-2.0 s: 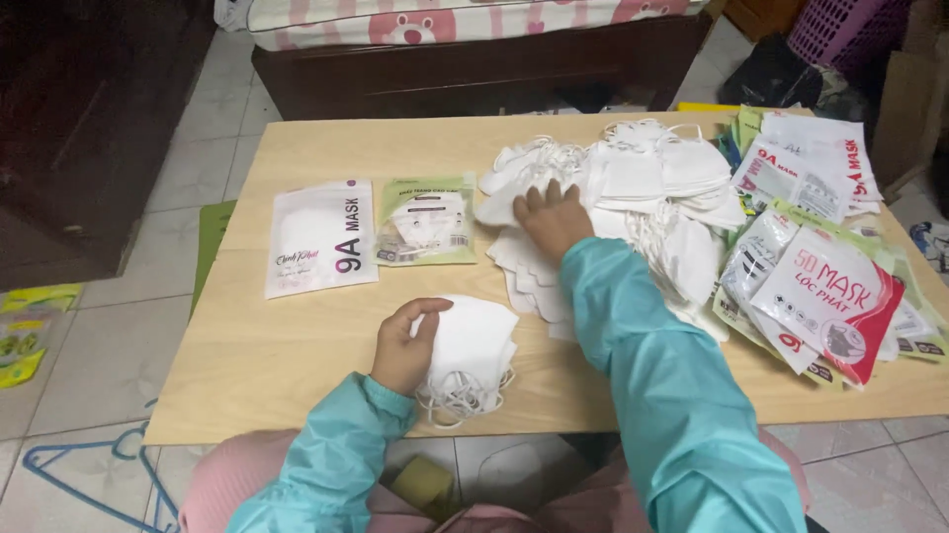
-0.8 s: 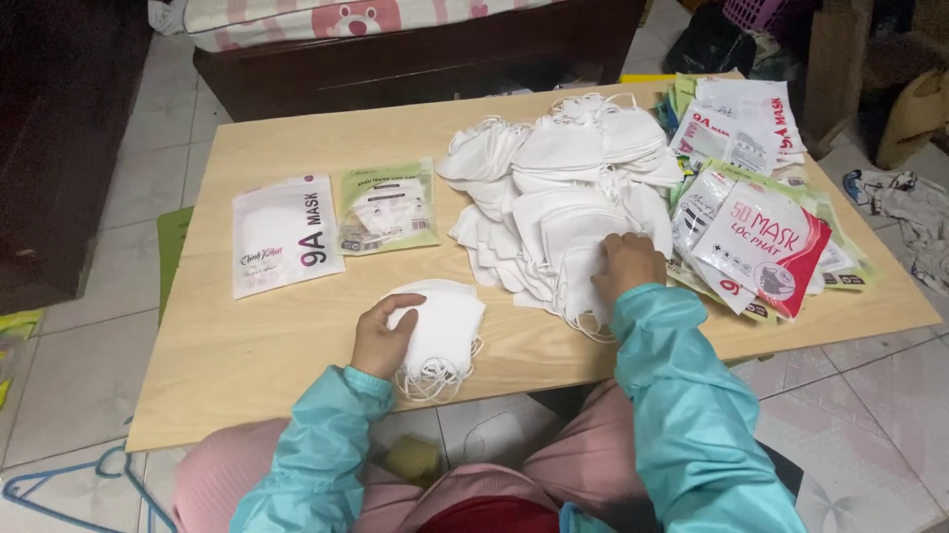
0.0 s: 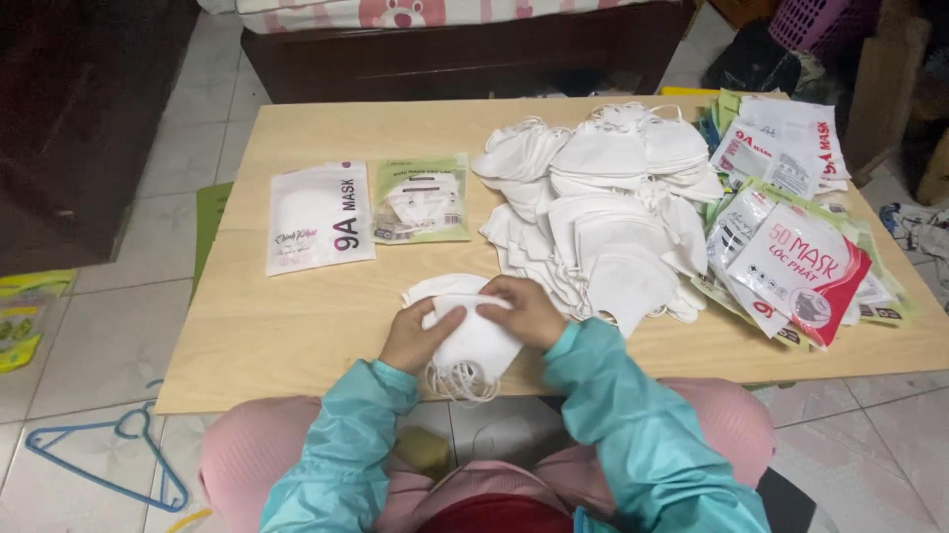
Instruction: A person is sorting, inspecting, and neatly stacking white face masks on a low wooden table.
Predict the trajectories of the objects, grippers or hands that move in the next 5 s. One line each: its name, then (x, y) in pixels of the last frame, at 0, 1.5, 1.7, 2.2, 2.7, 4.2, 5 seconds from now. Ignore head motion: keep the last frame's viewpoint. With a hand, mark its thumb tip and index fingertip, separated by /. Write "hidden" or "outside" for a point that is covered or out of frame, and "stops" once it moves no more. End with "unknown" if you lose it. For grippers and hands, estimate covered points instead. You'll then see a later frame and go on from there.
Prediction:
stack of white masks: (448, 303) (448, 303) (476, 325) (477, 327) (466, 312) (489, 284) (459, 276)
white face mask: (630, 289) (472, 331) (472, 333) hidden hidden hidden hidden
white face mask: hidden (639, 266) (639, 266) (615, 283) (490, 332) hidden hidden
white face mask: hidden hidden hidden hidden hidden (621, 261) (505, 326)
left hand: (467, 314)/(461, 307) (449, 305)/(450, 302) (439, 303)/(440, 296) (445, 312)/(455, 297) (454, 296)/(453, 298) (469, 271)/(465, 268) (466, 292)/(469, 288)
right hand: (479, 314)/(479, 298) (476, 313)/(476, 298) (572, 283)/(574, 263) (622, 281)/(628, 275) (493, 306)/(492, 290) (643, 241)/(637, 239) (516, 305)/(518, 299)

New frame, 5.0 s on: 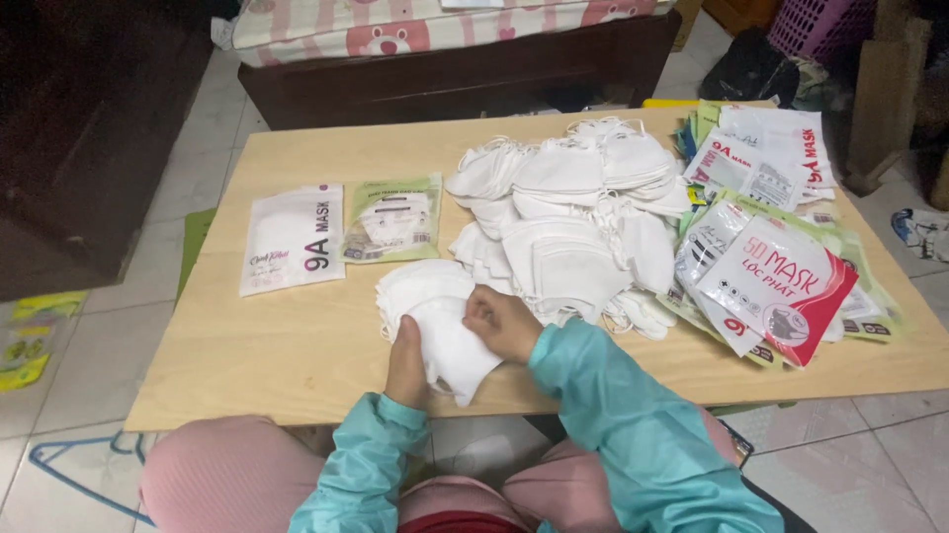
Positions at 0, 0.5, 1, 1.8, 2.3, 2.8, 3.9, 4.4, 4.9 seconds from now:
stack of white masks: hidden (454, 369) (444, 352) (445, 362) (433, 357) (449, 363) (463, 367) (459, 364) (454, 361)
white face mask: (575, 274) (557, 270) (539, 301) (452, 368) hidden hidden hidden hidden hidden
white face mask: hidden hidden hidden (553, 272) (522, 309) (453, 366) hidden hidden hidden
white face mask: hidden hidden hidden hidden hidden hidden hidden (529, 268) (550, 263)
left hand: (406, 311)/(420, 305) (431, 357)/(411, 319) (414, 345)/(404, 312) (425, 352)/(431, 335) (411, 343)/(418, 328) (424, 348)/(418, 324) (437, 344)/(438, 331) (429, 346)/(433, 333) (422, 352)/(434, 336)
right hand: (468, 323)/(471, 317) (568, 274)/(573, 248) (554, 281)/(561, 266) (568, 270)/(576, 244) (541, 297)/(541, 280) (524, 287)/(525, 266) (494, 319)/(492, 308) (565, 254)/(573, 241) (599, 238)/(592, 230)

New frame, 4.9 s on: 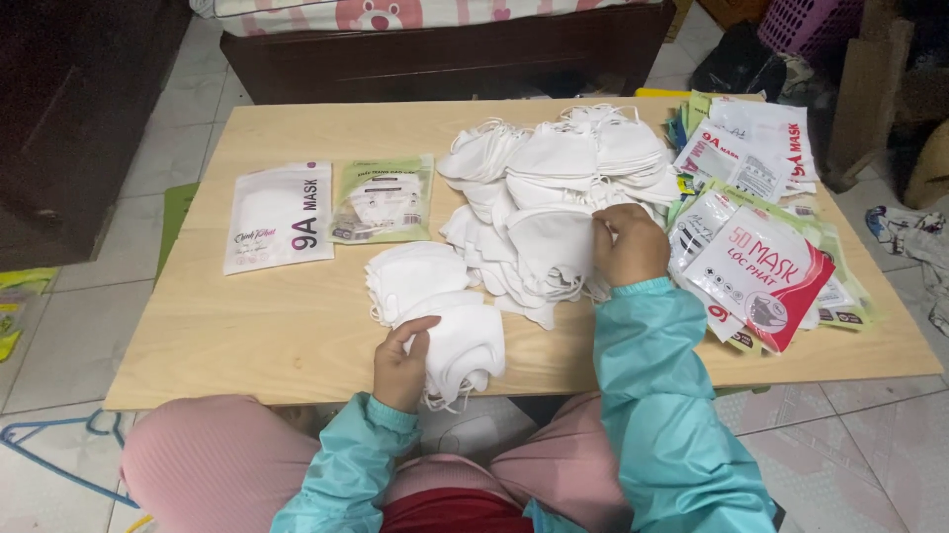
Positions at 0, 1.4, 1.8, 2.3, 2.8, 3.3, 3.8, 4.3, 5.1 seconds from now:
stack of white masks: (417, 280) (417, 280) (417, 280) (417, 280) (417, 280) (401, 278) (398, 262) (509, 171) (522, 215)
stack of white masks: (457, 345) (462, 347) (461, 347) (465, 343) (462, 342) (251, 271) (262, 266) (379, 309) (420, 293)
white face mask: (553, 249) (523, 270) (464, 336) hidden hidden hidden hidden hidden hidden
white face mask: hidden hidden (543, 236) (544, 230) (460, 329) hidden hidden hidden hidden
left hand: (424, 336)/(437, 320) (422, 322)/(435, 315) (425, 326)/(425, 314) (433, 325)/(440, 312) (427, 316)/(426, 315) (204, 263)/(188, 257) (206, 252)/(210, 243) (346, 288)/(345, 285) (373, 269)/(377, 258)
right hand: (602, 225)/(595, 218) (560, 241)/(562, 232) (531, 250)/(535, 232) (580, 220)/(583, 211) (492, 297)/(490, 281) (421, 296)/(435, 254) (416, 296)/(402, 253) (555, 215)/(537, 166) (553, 212)/(555, 208)

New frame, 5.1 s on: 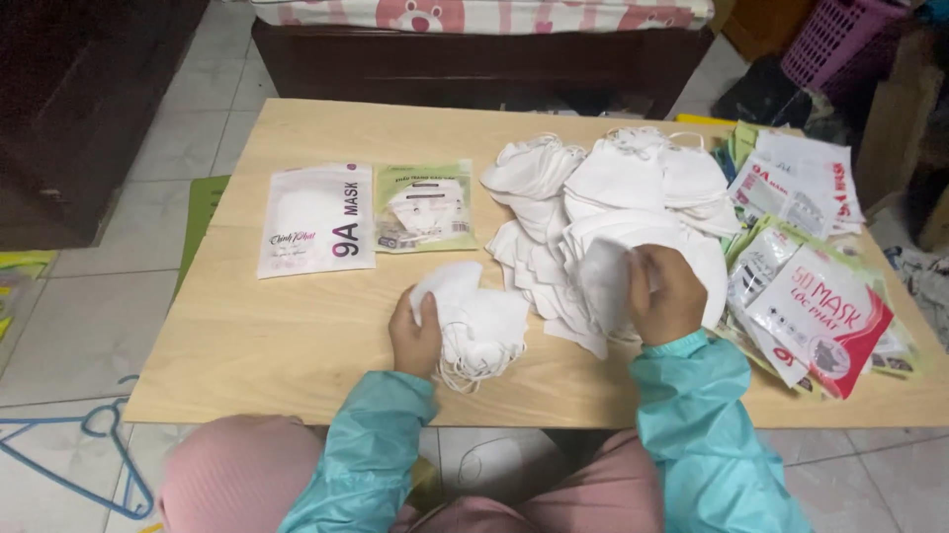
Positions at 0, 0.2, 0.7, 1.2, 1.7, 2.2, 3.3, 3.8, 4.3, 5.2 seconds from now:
stack of white masks: (474, 326) (468, 324) (486, 344) (491, 344) (482, 345) (483, 354) (478, 348) (477, 349) (483, 362) (493, 354)
white face mask: (608, 281) (551, 308) (490, 337) hidden hidden hidden hidden hidden hidden hidden
white face mask: hidden hidden (631, 319) (614, 326) (556, 342) (516, 328) (513, 346) (527, 347) (517, 317) (500, 349)
white face mask: hidden hidden hidden hidden hidden (630, 345) (630, 345) (630, 345) (630, 345) (580, 340)
left hand: (428, 297)/(431, 285) (443, 306)/(402, 267) (470, 325)/(474, 299) (468, 326)/(481, 315) (462, 316)/(477, 311) (461, 317)/(480, 321) (450, 313)/(460, 313) (447, 311)/(455, 311) (461, 315)/(466, 319) (474, 333)/(469, 301)
right hand: (633, 256)/(636, 252) (570, 281)/(578, 270) (515, 310)/(512, 299) (633, 316)/(640, 299) (585, 311)/(592, 301) (548, 302)/(554, 298) (531, 323)/(538, 313) (555, 326)/(563, 314) (549, 310)/(557, 306) (587, 327)/(599, 310)

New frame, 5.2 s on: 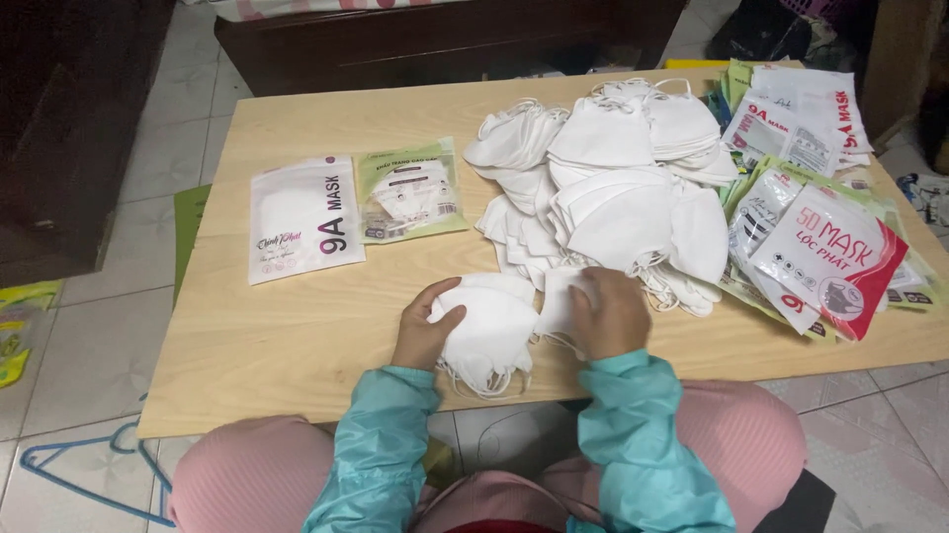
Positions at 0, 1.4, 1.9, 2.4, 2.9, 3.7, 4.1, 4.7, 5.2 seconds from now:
white face mask: (566, 303) (518, 334) (492, 339) (485, 333) (484, 333) hidden hidden hidden hidden
white face mask: hidden hidden hidden hidden hidden hidden (626, 233) (611, 236) (559, 254)
left hand: (463, 310)/(455, 279) (450, 295)/(465, 302) (456, 299)/(460, 302) (447, 293)/(453, 296) (451, 296)/(455, 297) (457, 305)/(450, 297) (463, 307)/(464, 298) (471, 319)/(474, 310) (467, 310)/(470, 307)
right hand: (576, 290)/(587, 272) (562, 303)/(563, 291) (523, 321)/(533, 304) (524, 322)/(540, 299) (515, 334)/(528, 318) (516, 307)/(522, 285) (628, 240)/(665, 171) (628, 242)/(648, 189) (603, 236)/(604, 223)

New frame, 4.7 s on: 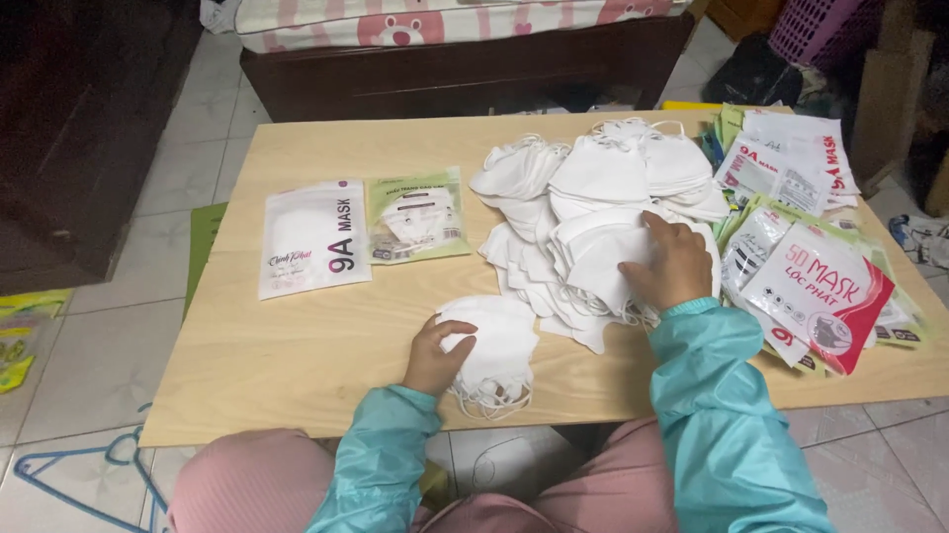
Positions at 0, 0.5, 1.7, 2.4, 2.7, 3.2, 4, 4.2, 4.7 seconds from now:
white face mask: (611, 262) (561, 278) (492, 340) hidden hidden hidden hidden hidden hidden
white face mask: hidden hidden (592, 256) (491, 337) hidden hidden hidden hidden hidden
white face mask: hidden hidden hidden (609, 238) (597, 245) (594, 249) (548, 286) (498, 326) (496, 337)
left hand: (473, 338)/(476, 330) (469, 329)/(472, 327) (473, 328)/(470, 325) (473, 330)/(471, 325) (475, 329)/(473, 326) (474, 328)/(472, 328) (467, 324)/(472, 313) (452, 315)/(469, 321) (472, 329)/(473, 324)
right hand: (627, 268)/(647, 218) (603, 261)/(604, 249) (606, 267)/(619, 248) (553, 277)/(555, 251) (609, 253)/(635, 196) (619, 247)/(628, 213) (585, 261)/(583, 252) (529, 298)/(527, 289) (604, 255)/(630, 196)

